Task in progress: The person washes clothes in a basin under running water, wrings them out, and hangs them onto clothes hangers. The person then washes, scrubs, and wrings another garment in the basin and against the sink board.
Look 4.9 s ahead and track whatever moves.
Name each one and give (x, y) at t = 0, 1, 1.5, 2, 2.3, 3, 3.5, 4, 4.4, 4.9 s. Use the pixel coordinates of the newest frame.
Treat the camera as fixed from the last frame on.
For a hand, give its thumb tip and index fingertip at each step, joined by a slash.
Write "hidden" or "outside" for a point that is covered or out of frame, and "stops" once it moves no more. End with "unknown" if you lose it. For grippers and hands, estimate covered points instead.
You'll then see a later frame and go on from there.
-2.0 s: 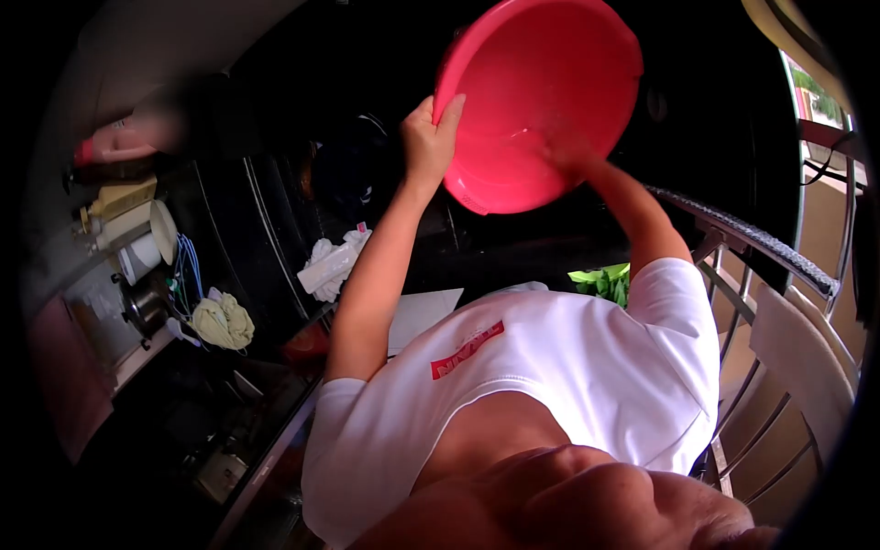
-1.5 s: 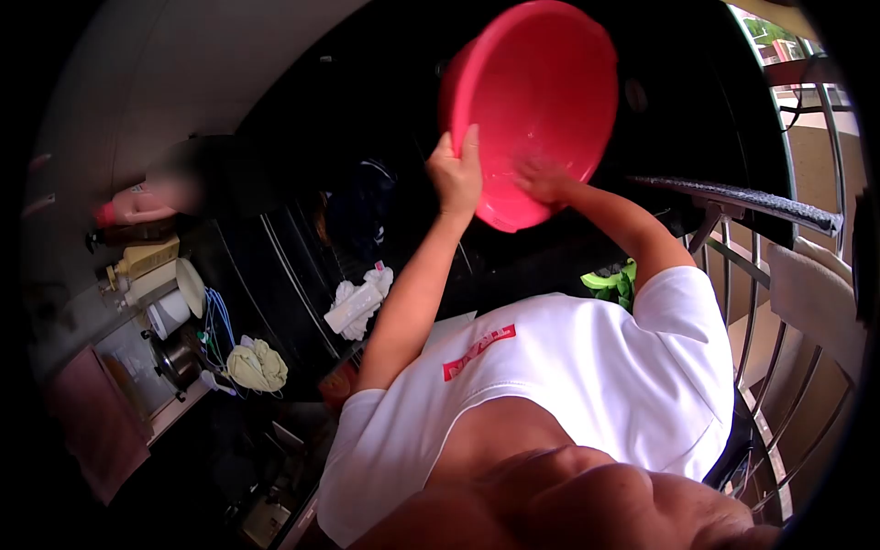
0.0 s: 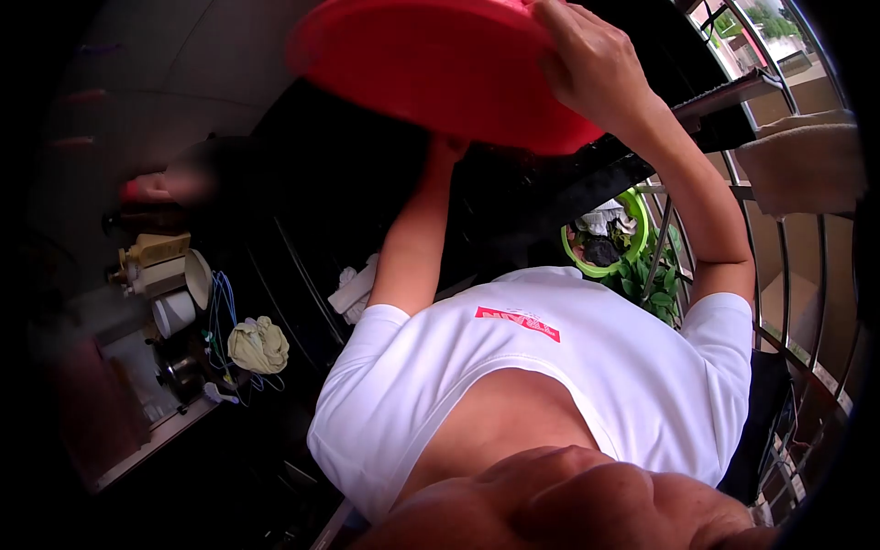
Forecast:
red plastic basin: (447, 71) (522, 88) (504, 105) stops
lilac underwear: hidden hidden hidden (381, 148) (489, 77) (479, 82) (508, 106) (496, 105) (510, 81) (498, 74)
pale yellow garment: (259, 345) (259, 345) (267, 330) (399, 154) (530, 122) stops
left hand: (439, 111)/(454, 109) (296, 228)/(283, 222) (267, 338)/(241, 333) (364, 198)/(339, 174) (481, 140)/(456, 107) (460, 71)/(467, 71) (451, 81)/(456, 102) (512, 118)/(501, 112) (489, 92)/(493, 92) (498, 89)/(487, 79)
right hand: (556, 44)/(539, 20) (589, 100)/(595, 97) (484, 100)/(494, 74) (388, 151)/(370, 155) (493, 60)/(482, 61) outside (518, 83)/(528, 85) (507, 96)/(508, 92) (503, 54)/(498, 56) (496, 45)/(497, 50)

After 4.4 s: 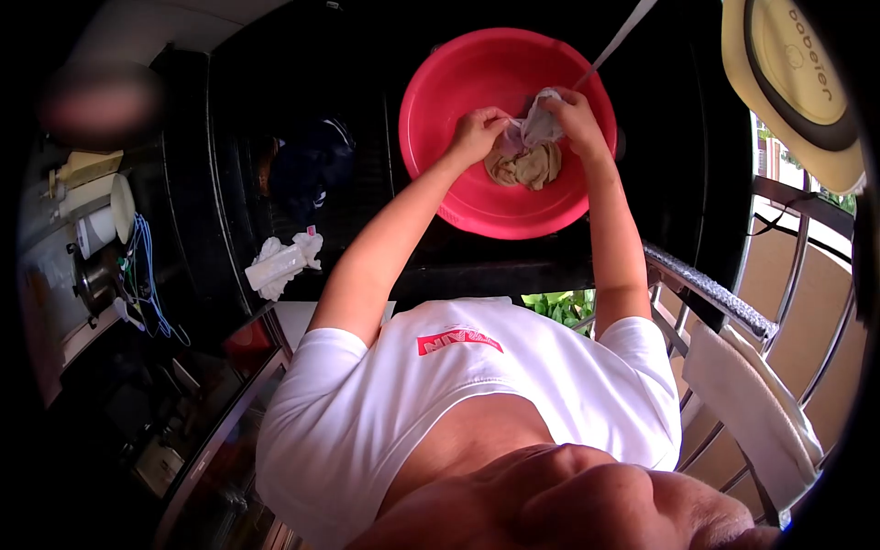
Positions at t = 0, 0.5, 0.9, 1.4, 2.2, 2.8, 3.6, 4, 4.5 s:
lilac underwear: (532, 125) (526, 118) (556, 119) (577, 92) (587, 94) (594, 95) (551, 87) (541, 125) (539, 144)
left hand: (503, 120)/(507, 121) (514, 125)/(509, 107) (541, 124)/(540, 110) (546, 45)/(558, 56) (518, 90)/(527, 100) (574, 58)/(577, 64) (543, 43)/(549, 54) (533, 69)/(538, 91) (542, 79)/(545, 102)
right hand: (545, 97)/(538, 93) (548, 101)/(544, 99) (572, 101)/(555, 108) (622, 69)/(608, 66) (511, 81)/(514, 98) (640, 69)/(625, 72) (577, 60)/(564, 65) (512, 83)/(515, 99) (556, 73)/(540, 90)

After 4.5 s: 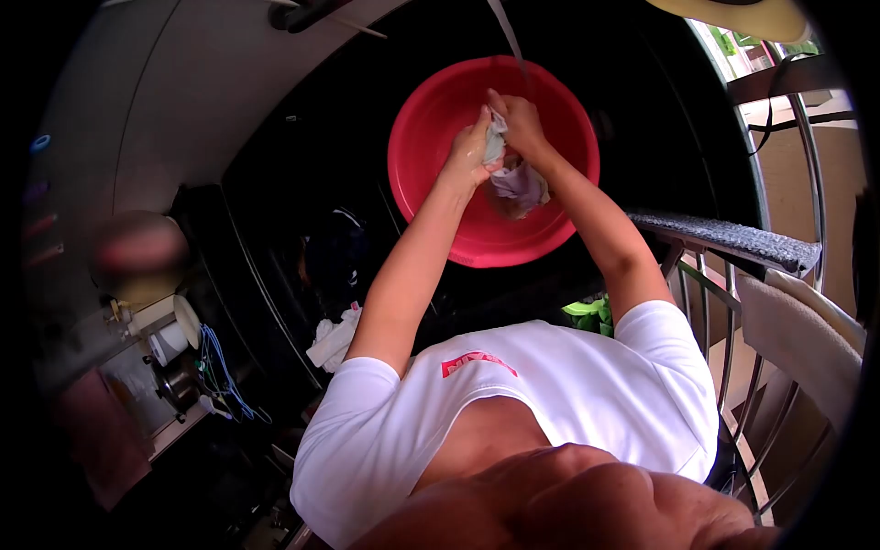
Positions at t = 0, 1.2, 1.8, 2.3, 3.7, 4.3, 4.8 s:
lilac underwear: (509, 165) (519, 81) (487, 104) (462, 133) (514, 62) (517, 62) (509, 59)
left hand: (481, 105)/(495, 124) (488, 52)/(490, 47) (442, 105)/(450, 106) (470, 115)/(493, 110) (466, 33)/(472, 38) (465, 21)/(465, 24) (487, 52)/(489, 50)
right hand: (491, 92)/(490, 113) (557, 48)/(552, 44) (476, 84)/(477, 82) (463, 108)/(472, 116) (564, 15)/(561, 22) (582, 11)/(586, 10) outside

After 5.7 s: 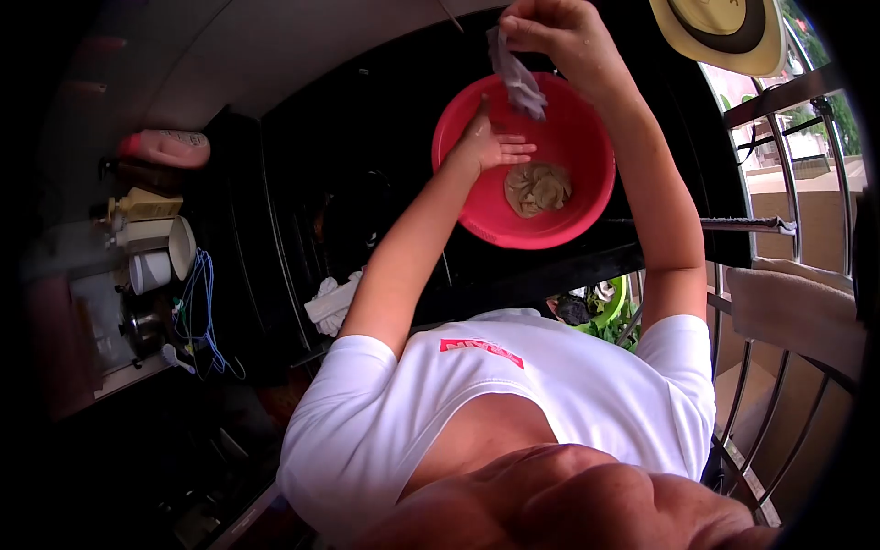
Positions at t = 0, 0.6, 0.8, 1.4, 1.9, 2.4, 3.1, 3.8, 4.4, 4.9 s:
lilac underwear: (517, 77) (477, 160) (468, 161) (469, 178) (486, 167) (484, 174) (476, 163) (514, 191) (505, 165) (496, 174)
left hand: (491, 92)/(509, 113) (451, 145)/(476, 144) (445, 164)/(479, 173) (447, 157)/(484, 155) (505, 172)/(498, 164) (492, 159)/(501, 182) (490, 165)/(480, 169) (541, 199)/(512, 216) (518, 167)/(502, 165) (505, 179)/(489, 175)
right hand: (510, 21)/(507, 21) (508, 113)/(489, 121) (469, 112)/(469, 124) (450, 143)/(440, 123) (460, 114)/(456, 125) (476, 126)/(453, 109) (465, 118)/(463, 123) (512, 118)/(462, 129) (482, 102)/(469, 115) (502, 133)/(493, 138)

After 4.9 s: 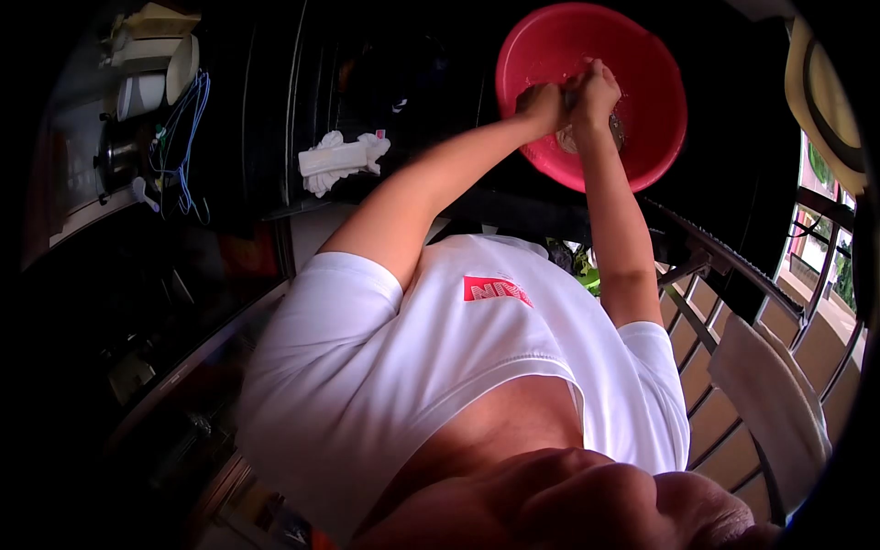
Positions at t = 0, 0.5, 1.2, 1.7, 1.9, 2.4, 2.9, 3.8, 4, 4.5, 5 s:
lilac underwear: (569, 96) (537, 83) (484, 128) (525, 207) (546, 247) (602, 320) (619, 306) (575, 342) (581, 345) (574, 463) (584, 486)
left hand: (576, 106)/(558, 93) (542, 94)/(544, 89) (462, 86)/(504, 95) (435, 98)/(484, 117) (459, 119)/(513, 150) (539, 211)/(564, 210) (528, 212)/(556, 209) (542, 320)/(557, 285) (531, 374)/(561, 328) outside/(654, 500) (609, 328)/(610, 322)
right hand: (596, 62)/(584, 61) (558, 82)/(554, 76) (511, 151)/(530, 126) (668, 281)/(646, 247) (683, 314)/(667, 288) (695, 410)/(699, 348) (703, 387)/(699, 355) (652, 373)/(660, 361) (664, 372)/(674, 358) (611, 474)/(685, 467) (644, 511)/(647, 498)

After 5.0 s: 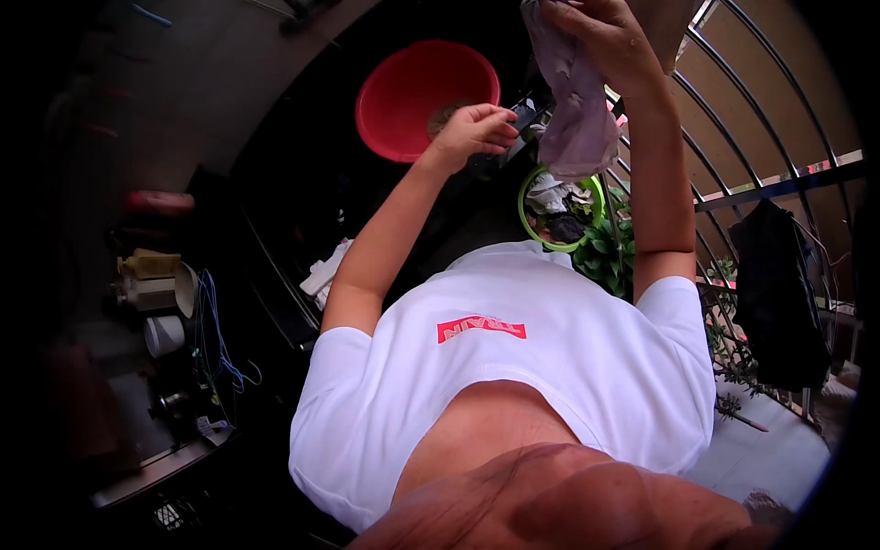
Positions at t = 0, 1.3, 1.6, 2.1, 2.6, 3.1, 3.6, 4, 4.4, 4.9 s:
lilac underwear: (572, 96) (600, 104) (648, 152) (605, 297) (576, 403) (490, 524) outside outside outside outside
left hand: (503, 109)/(513, 114) (549, 45)/(561, 34) (568, 64)/(576, 55) (595, 209)/(596, 208) (626, 318)/(630, 317) (550, 517)/(545, 517) outside outside outside outside
right hand: (544, 5)/(537, 10) (664, 141)/(672, 146) (723, 210)/(723, 221) (634, 362)/(632, 372) (547, 463)/(546, 469) (449, 531)/(446, 533) outside outside unknown

